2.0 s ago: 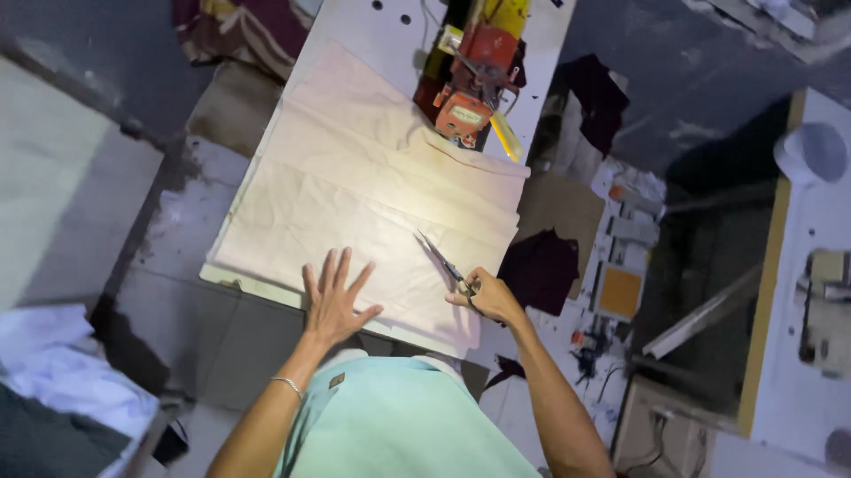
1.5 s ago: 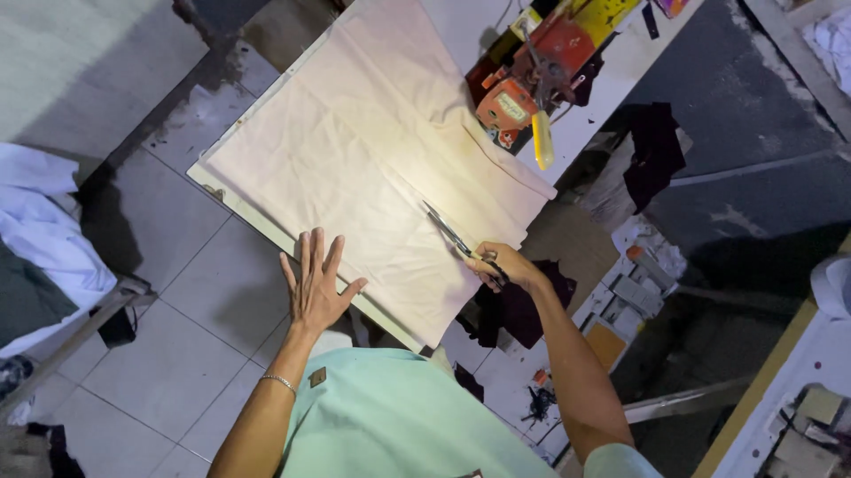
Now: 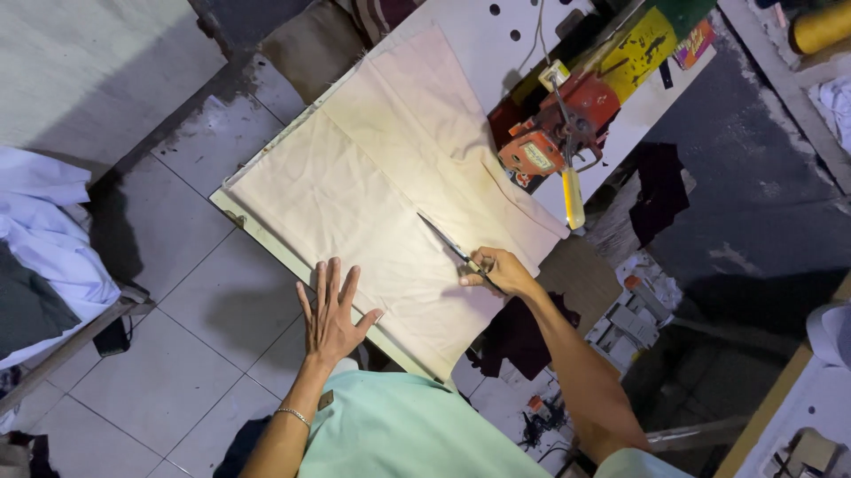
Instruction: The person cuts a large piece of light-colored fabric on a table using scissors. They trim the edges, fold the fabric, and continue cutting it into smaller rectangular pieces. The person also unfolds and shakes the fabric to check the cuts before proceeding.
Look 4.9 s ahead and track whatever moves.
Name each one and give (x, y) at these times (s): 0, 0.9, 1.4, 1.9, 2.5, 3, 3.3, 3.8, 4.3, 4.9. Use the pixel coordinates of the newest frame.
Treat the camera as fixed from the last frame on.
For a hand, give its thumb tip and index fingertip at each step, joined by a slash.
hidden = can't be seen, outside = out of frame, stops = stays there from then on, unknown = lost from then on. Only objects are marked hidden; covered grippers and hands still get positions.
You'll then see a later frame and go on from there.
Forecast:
black-handled scissors: (464, 259) (429, 226) (411, 208) (392, 191) (361, 165) (361, 160) (464, 242) (548, 338) (651, 367) (567, 308)
folded pale pink fabric panel: (339, 219) (339, 219) (339, 219) (339, 219) (339, 219) (339, 219) (339, 219) (325, 212) (364, 226) (390, 230)
large pale pink fabric offcut: hidden hidden hidden hidden hidden hidden (456, 176) (481, 255) (568, 320) (547, 303)
left hand: (382, 313)/(357, 267) (379, 313)/(355, 266) (379, 311)/(353, 266) (376, 300)/(352, 257) (373, 280)/(351, 230) (377, 274)/(353, 224) (374, 279)/(354, 228) (374, 283)/(356, 230) (409, 289)/(395, 241) (414, 287)/(404, 243)
right hand: (462, 282)/(474, 269) (432, 252)/(441, 243) (407, 233)/(433, 223) (381, 214)/(419, 212) (352, 187)/(379, 186) (366, 184)/(371, 180) (476, 281)/(485, 252) (543, 341)/(563, 334) (645, 350)/(665, 361) (547, 333)/(556, 327)

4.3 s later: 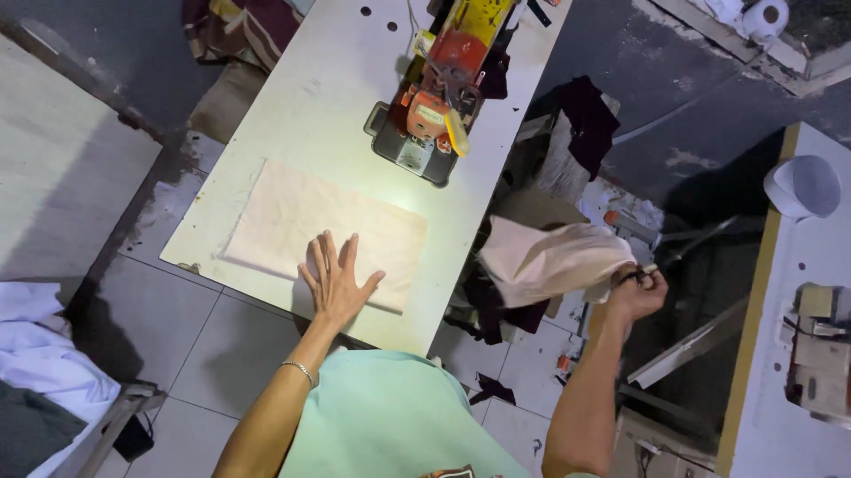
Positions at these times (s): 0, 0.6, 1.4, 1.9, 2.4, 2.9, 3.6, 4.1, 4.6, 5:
black-handled scissors: (641, 275) (543, 249) (360, 306) (251, 315) (253, 317) (245, 307) (251, 295) (263, 273) (262, 254) (264, 246)
folded pale pink fabric panel: (326, 236) (352, 233) (367, 232) (367, 232) (362, 232) (357, 230) (350, 227) (350, 225) (345, 223) (343, 220)
large pale pink fabric offcut: (552, 262) (526, 253) stops
left hand: (382, 275)/(355, 237) (388, 272)/(365, 237) (270, 254)/(252, 237) (246, 246)/(247, 245) (261, 250)/(256, 236) stops
right hand: (630, 262)/(651, 264) (533, 278)/(540, 270) (332, 334)/(365, 330) (231, 325)/(239, 337) (233, 326)/(241, 338) (218, 319)/(237, 327) (223, 308)/(241, 315) (238, 282)/(252, 296) (242, 260)/(249, 281) (237, 257)/(254, 271)

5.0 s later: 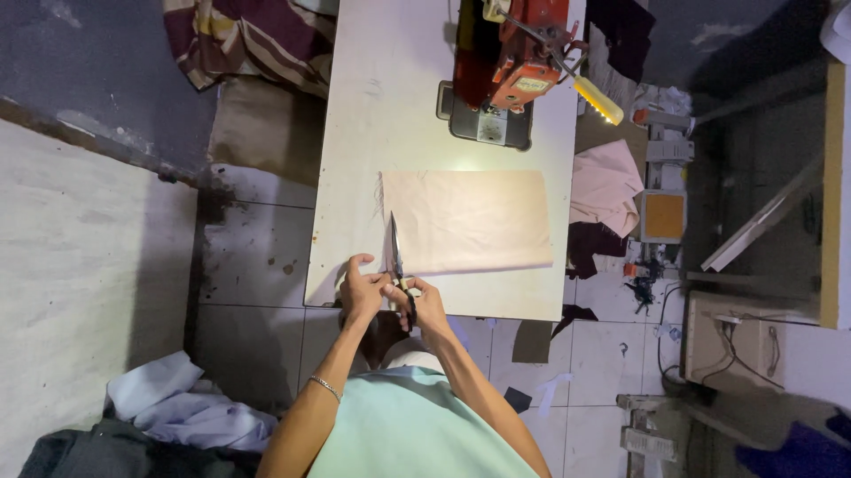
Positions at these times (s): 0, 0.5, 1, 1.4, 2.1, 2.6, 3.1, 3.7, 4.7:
black-handled scissors: (399, 268) (398, 246) (398, 227) (397, 226) (406, 218) (497, 291) (525, 306) (527, 319) (550, 324)
left hand: (387, 276)/(372, 262) (385, 277)/(372, 263) (388, 275)/(371, 261) (386, 274)/(368, 261) (376, 285)/(358, 267) (358, 346)/(353, 334) (416, 290)/(385, 256) (442, 284)/(414, 251) (493, 232)/(471, 202)
right hand: (384, 287)/(396, 293) (385, 256)/(398, 273) (385, 234)/(394, 254) (387, 231)/(398, 247) (395, 220)/(403, 235) (488, 301)/(482, 312) (516, 312)/(515, 322) (512, 329)/(515, 336) (535, 338)/(550, 356)

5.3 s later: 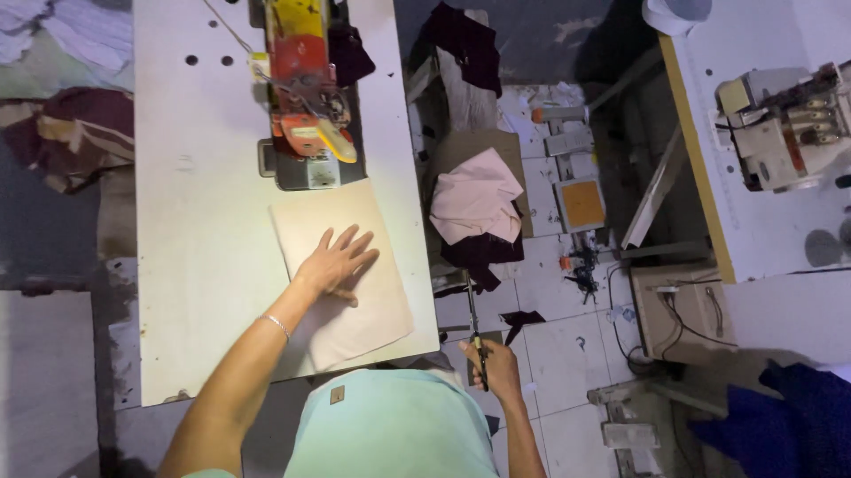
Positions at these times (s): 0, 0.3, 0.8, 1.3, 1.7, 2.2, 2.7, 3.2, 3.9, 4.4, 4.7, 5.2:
black-handled scissors: (476, 335) (494, 341) (444, 323) (440, 324) (443, 322) (452, 315) (428, 322) (388, 350) (382, 390) (383, 378) (383, 377) (376, 376)
folded pale pink fabric panel: (340, 272) (362, 270) (363, 267) (365, 267) (365, 263) (366, 261) (275, 289) (282, 296) (251, 319) stops
left hand: (354, 304)/(376, 250) (363, 304)/(395, 254) (408, 266)/(396, 224) (408, 268)/(397, 226) (408, 265)/(398, 223) (395, 270)/(406, 264) (313, 269)/(303, 246) (309, 268)/(296, 242) (289, 295)/(269, 259) (291, 299)/(268, 262) (292, 297)/(269, 260) (300, 306)/(274, 261)
right hand: (460, 344)/(470, 360) (477, 350)/(487, 364) (437, 346)/(447, 339) (433, 350)/(445, 339) (435, 343)/(445, 333) (443, 339)/(454, 330) (422, 349)/(435, 351) (384, 383)/(396, 385) (365, 420)/(391, 398) (365, 399)/(383, 386) (369, 407)/(383, 395) (354, 398)/(376, 386)

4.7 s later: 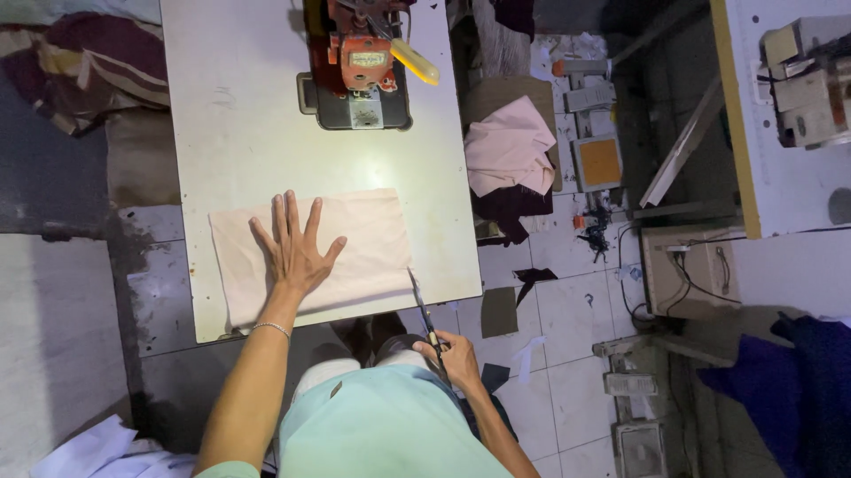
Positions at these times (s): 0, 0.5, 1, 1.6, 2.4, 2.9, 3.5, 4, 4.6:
black-handled scissors: (427, 321) (423, 320) (425, 317) (422, 309) (416, 298) (411, 289) (408, 274) (405, 256) (396, 243)
folded pale pink fabric panel: (314, 255) (315, 256) (317, 258) (318, 262) (313, 250) (308, 244) stops
left hand: (343, 240)/(318, 201) (352, 249)/(323, 202) (354, 251)/(324, 204) (362, 261)/(334, 212) (356, 261)/(344, 205) (352, 260)/(347, 204) (367, 260)/(326, 211) stops
right hand: (416, 349)/(426, 338) (406, 339)/(422, 329) (407, 344)/(420, 338) (408, 330)/(420, 328) (404, 324)/(417, 319) (398, 320)/(412, 310) (400, 299)/(413, 289) (399, 281)/(411, 269) (389, 273)/(404, 260)

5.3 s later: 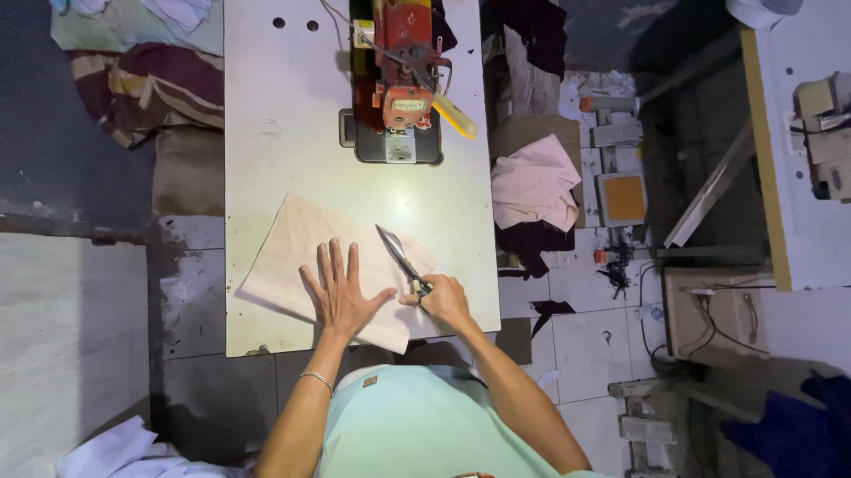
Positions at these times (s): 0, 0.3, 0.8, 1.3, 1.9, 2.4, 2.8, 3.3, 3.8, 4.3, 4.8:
black-handled scissors: (408, 270) (465, 284) (458, 336) (454, 352) (485, 355) (501, 349) (513, 342) (505, 334) (492, 329) (493, 330) (485, 331)
folded pale pink fabric panel: (335, 275) (337, 274) (336, 252) (336, 242) (342, 223) (390, 212) (398, 192) (400, 191) (391, 202) (366, 239) (359, 261)
small curved pink fabric scrap: (424, 263) (442, 272) hidden hidden hidden hidden hidden hidden hidden hidden hidden
left hand: (395, 291)/(354, 245) (386, 276)/(345, 244) (348, 274)/(331, 240) (339, 292)/(322, 257) (343, 276)/(338, 244) (404, 260)/(397, 235) (410, 239)/(403, 211) (410, 240)/(404, 211) (426, 253)/(402, 223) (385, 260)/(375, 237) (394, 283)/(372, 257)
right hand: (405, 298)/(410, 284) (447, 286)/(450, 295) (446, 359)/(455, 357) (440, 371)/(448, 377) (473, 373)/(480, 370) (488, 365)/(495, 368) (507, 367)/(510, 356) (497, 353)/(500, 345) (483, 353)/(488, 345) (486, 354)/(490, 353) (476, 356)/(485, 349)

